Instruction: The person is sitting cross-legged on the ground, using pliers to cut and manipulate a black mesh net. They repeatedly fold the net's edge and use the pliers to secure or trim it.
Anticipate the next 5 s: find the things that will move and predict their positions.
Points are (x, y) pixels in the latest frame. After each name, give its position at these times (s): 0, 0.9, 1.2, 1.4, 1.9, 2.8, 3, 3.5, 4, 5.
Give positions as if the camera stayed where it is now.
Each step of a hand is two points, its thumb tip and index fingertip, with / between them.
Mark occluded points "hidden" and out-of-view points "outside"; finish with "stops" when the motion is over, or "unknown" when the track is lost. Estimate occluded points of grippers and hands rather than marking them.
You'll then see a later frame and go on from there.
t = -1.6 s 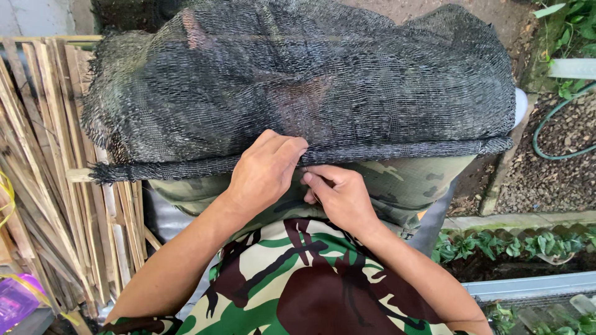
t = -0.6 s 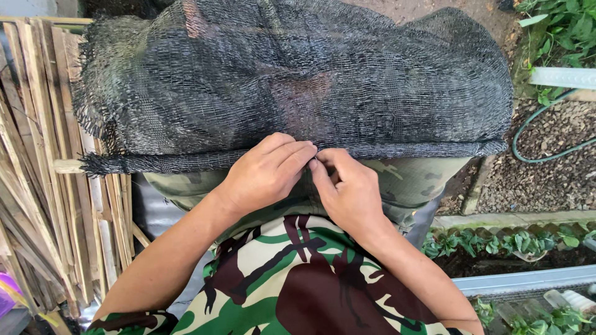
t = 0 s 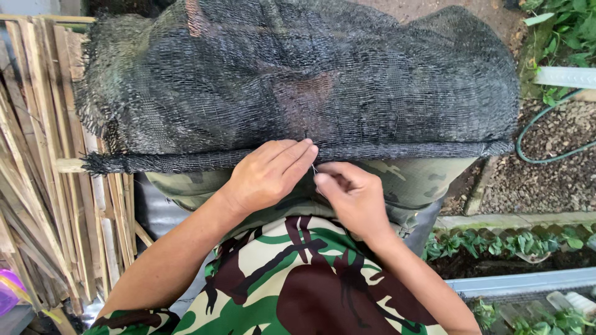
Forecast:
black mesh net rolled on a wooden slat: (298, 91) (316, 93) (317, 89) (317, 95) (325, 96) (330, 92) (321, 93) (298, 89) stops
green and black pliers: hidden hidden hidden hidden hidden (484, 229) (401, 219) (377, 182) (383, 182) (362, 175)
thin silver wire: (315, 169) (339, 193) (338, 191) (327, 188) (342, 198) stops
left hand: (299, 170)/(312, 147) (318, 164)/(333, 139) (317, 164)/(333, 139) (321, 157)/(337, 139) (316, 154)/(328, 141) (323, 152)/(332, 135) (321, 150)/(331, 134) (312, 161)/(326, 137) stops
right hand: (322, 174)/(320, 170) (353, 162)/(344, 162) (336, 160)/(332, 158) (349, 171)/(348, 166) (404, 183)/(417, 177) (489, 232)/(483, 213) (395, 238)/(393, 203) (374, 202)/(371, 174) (378, 199)/(391, 171) (355, 189)/(375, 169)

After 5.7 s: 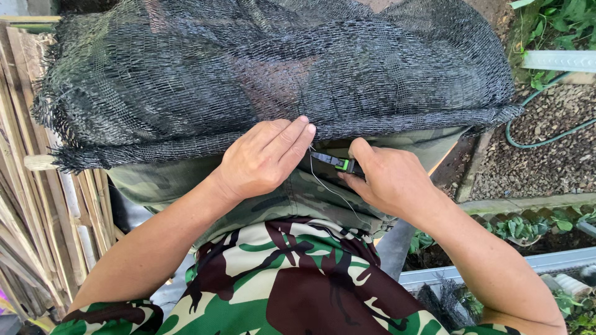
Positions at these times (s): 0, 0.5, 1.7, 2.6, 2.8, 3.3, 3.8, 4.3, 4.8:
black mesh net rolled on a wooden slat: (279, 76) (280, 76) (275, 76) (259, 78) (253, 80) (250, 82) (245, 82) (250, 80) (258, 81)
green and black pliers: (347, 166) (346, 168) (351, 173) (354, 153) (356, 158) (352, 154) (346, 157) (340, 174) (320, 189)
right hand: (343, 177)/(361, 158) (342, 177)/(356, 159) (362, 182)/(357, 154) (378, 165)/(374, 145) (370, 170)/(366, 141) (375, 165)/(373, 151) (369, 167)/(369, 162) (328, 195)/(340, 164) (325, 200)/(305, 176)

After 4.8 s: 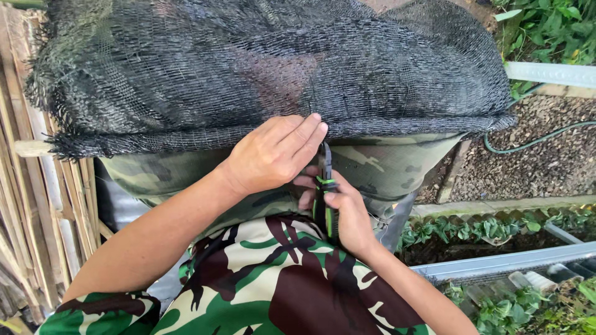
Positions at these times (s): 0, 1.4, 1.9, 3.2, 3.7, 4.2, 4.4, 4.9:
right hand: (332, 198)/(311, 172) (314, 210)/(320, 182) (313, 205)/(312, 183) (314, 204)/(329, 171) (324, 196)/(310, 190) (322, 199)/(335, 172) (330, 198)/(328, 180) (311, 210)/(314, 189)

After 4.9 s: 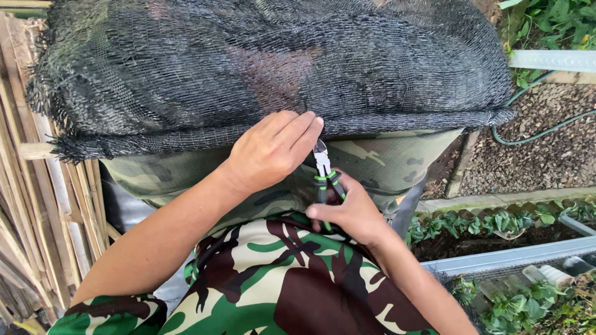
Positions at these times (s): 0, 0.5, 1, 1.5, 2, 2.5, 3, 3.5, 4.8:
black mesh net rolled on a wooden slat: (276, 70) (276, 71) (287, 67) (295, 66) (293, 65) (293, 62) (291, 63) (288, 65) (271, 67)
green and black pliers: (326, 179) (326, 177) (327, 175) (328, 177) (329, 175) (332, 174) (328, 177) (370, 169) (361, 150)
left hand: (306, 145)/(318, 119) (307, 146)/(319, 119) (314, 141)/(329, 113) (312, 146)/(329, 118) (313, 142)/(329, 114) (312, 142)/(328, 114) (312, 142)/(329, 114) (321, 146)/(329, 117) (315, 149)/(326, 116)
right hand: (312, 209)/(315, 189) (323, 197)/(323, 180) (330, 182)/(312, 183) (314, 202)/(325, 169) (327, 196)/(313, 187) (325, 198)/(315, 198) (321, 195)/(307, 189) (367, 188)/(369, 170) (368, 167)/(369, 141)

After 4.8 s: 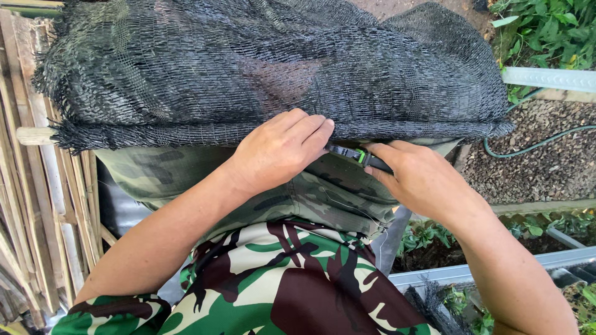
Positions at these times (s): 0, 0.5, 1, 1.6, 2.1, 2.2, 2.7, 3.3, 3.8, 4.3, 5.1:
black mesh net rolled on a wooden slat: (277, 74) (277, 76) (281, 76) (286, 74) (287, 73) (289, 72) (293, 74) (290, 75) (285, 73) (295, 73) (295, 76)
green and black pliers: (361, 156) (363, 155) (361, 159) (384, 156) (379, 161) (381, 163) (371, 170) (357, 164) (351, 164) (349, 194) (345, 210)
left hand: (318, 154)/(330, 123) (318, 153)/(331, 123) (318, 153)/(330, 124) (313, 149)/(330, 122) (322, 145)/(332, 124) (326, 145)/(333, 127) (324, 149)/(334, 124) (325, 149)/(332, 122) (321, 143)/(329, 123) (326, 147)/(334, 125) (293, 157)/(288, 129)
right hand: (369, 173)/(369, 148) (370, 171)/(370, 146) (360, 178)/(377, 158) (388, 171)/(392, 147) (385, 178)/(390, 149) (380, 177)/(389, 153) (366, 186)/(378, 159) (351, 178)/(369, 144) (344, 179)/(366, 146) (347, 214)/(354, 180) (340, 143)/(337, 113)

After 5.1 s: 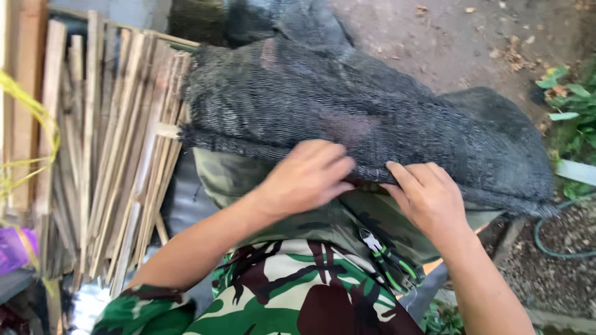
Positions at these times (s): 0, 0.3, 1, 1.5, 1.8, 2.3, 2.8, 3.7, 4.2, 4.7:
black mesh net rolled on a wooden slat: (359, 126) (367, 129) (367, 135) (363, 126) (370, 127) (374, 130) (386, 128) (392, 125) (387, 129) (376, 136)
left hand: (343, 190)/(345, 166) (267, 167)/(272, 143) (276, 162)/(279, 148) (273, 166)/(280, 141) (272, 166)/(273, 144) (260, 168)/(258, 144) (259, 159)/(265, 145) (286, 163)/(294, 152) (246, 167)/(256, 152) (251, 167)/(262, 153)
right hand: (385, 188)/(388, 162) (389, 191)/(393, 168) (217, 104)/(219, 88) (216, 80)/(227, 71) (224, 80)/(234, 71) (224, 84)/(237, 75) (235, 81)/(251, 73) (341, 181)/(340, 157) (341, 182)/(335, 158) (436, 242)/(441, 235)

